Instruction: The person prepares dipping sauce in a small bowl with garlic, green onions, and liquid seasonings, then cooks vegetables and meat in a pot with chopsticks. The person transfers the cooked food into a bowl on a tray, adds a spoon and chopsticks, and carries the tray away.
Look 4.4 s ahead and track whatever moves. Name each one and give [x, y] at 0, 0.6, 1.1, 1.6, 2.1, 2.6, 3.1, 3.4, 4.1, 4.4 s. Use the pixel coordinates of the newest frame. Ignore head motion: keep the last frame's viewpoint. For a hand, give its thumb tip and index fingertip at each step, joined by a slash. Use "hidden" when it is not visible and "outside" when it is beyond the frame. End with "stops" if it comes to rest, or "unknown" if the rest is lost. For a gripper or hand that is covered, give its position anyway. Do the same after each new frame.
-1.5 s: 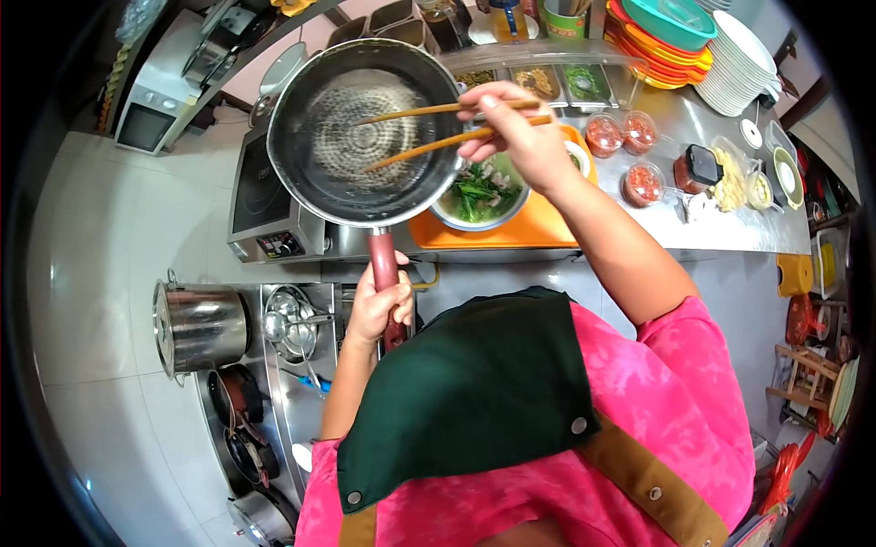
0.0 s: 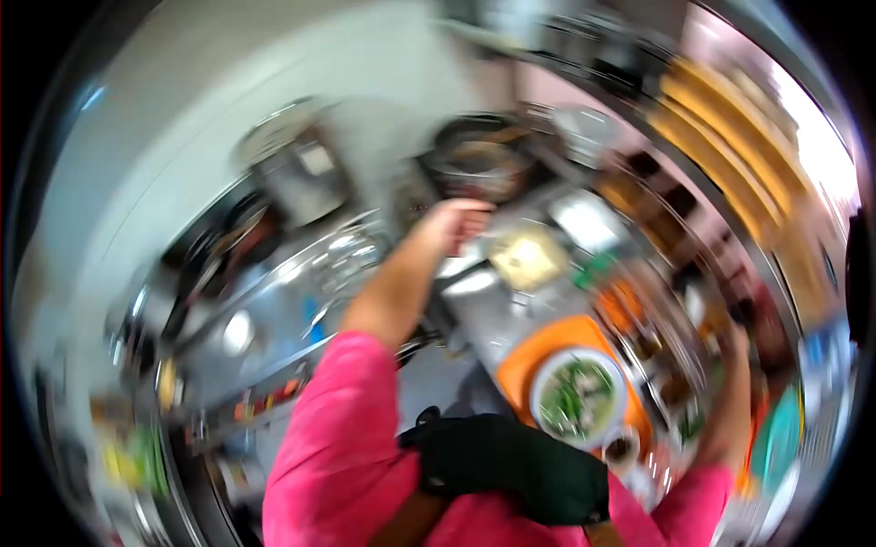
oil bottle with blue top: [712, 317] [725, 329] [709, 412] [629, 486] [608, 467] [663, 446] [744, 339] [724, 309] stops
right hand: [724, 321]/[721, 321] [751, 337]/[740, 333] [762, 404]/[751, 410] [647, 465]/[657, 472] [617, 442]/[630, 453] [702, 420]/[698, 433] [762, 355]/[759, 354] [734, 314]/[731, 318] [730, 499]/[749, 487] outside

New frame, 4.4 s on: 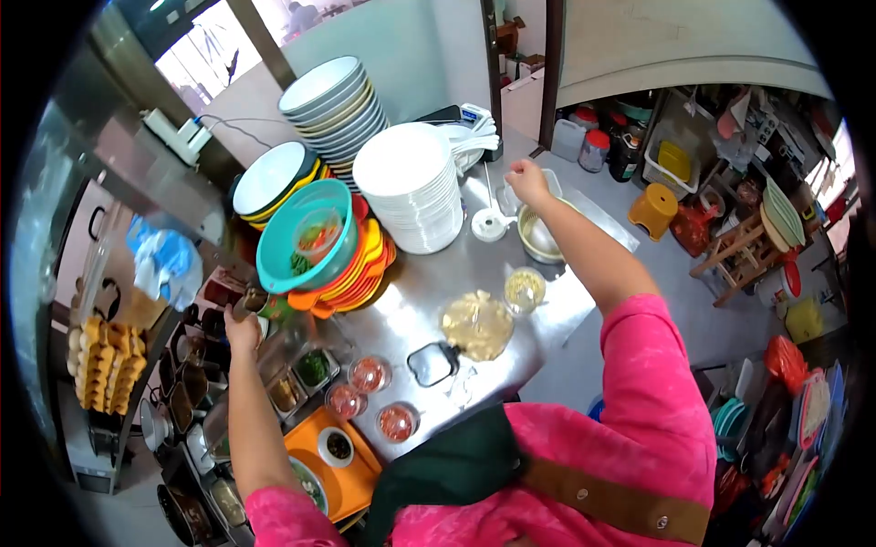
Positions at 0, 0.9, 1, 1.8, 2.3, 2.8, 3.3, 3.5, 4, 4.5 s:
pair of light wooden chopsticks: hidden [198, 305] [190, 353] outside [283, 520] [349, 437] [383, 479] [443, 514] [699, 476] [786, 322]
white soup spoon: hidden [484, 116] [504, 109] [253, 522] [265, 532] [296, 502] [304, 529] outside [512, 530] [709, 307]
orange serving tray: [328, 468] [328, 468] [328, 468] [328, 468] [328, 468] [325, 467] [338, 497] [364, 520] [573, 480] [704, 310]
large blue-rimmed bowl of soup: [307, 488] [307, 488] [307, 488] [307, 488] [307, 488] [301, 483] [312, 511] [328, 533] [549, 502] [716, 292]
small white bowl of dipping sauce: [335, 447] [335, 447] [335, 447] [335, 447] [335, 447] [333, 448] [361, 490] [409, 523] [652, 463] [760, 306]
left hand: [249, 315]/[234, 304] [203, 323]/[191, 319] [182, 364]/[163, 360] outside outside [286, 502]/[283, 502] [283, 519]/[279, 517] [287, 531]/[283, 526] [454, 482]/[447, 472] [653, 287]/[643, 280]
right hand: [503, 175]/[510, 168] [507, 94]/[513, 96] [538, 85]/[540, 88] [271, 516]/[273, 511] [295, 545]/outside [367, 462]/[375, 449] [393, 507]/[403, 499] [437, 544]/[449, 535] [650, 523]/[662, 504] [761, 351]/[763, 340]

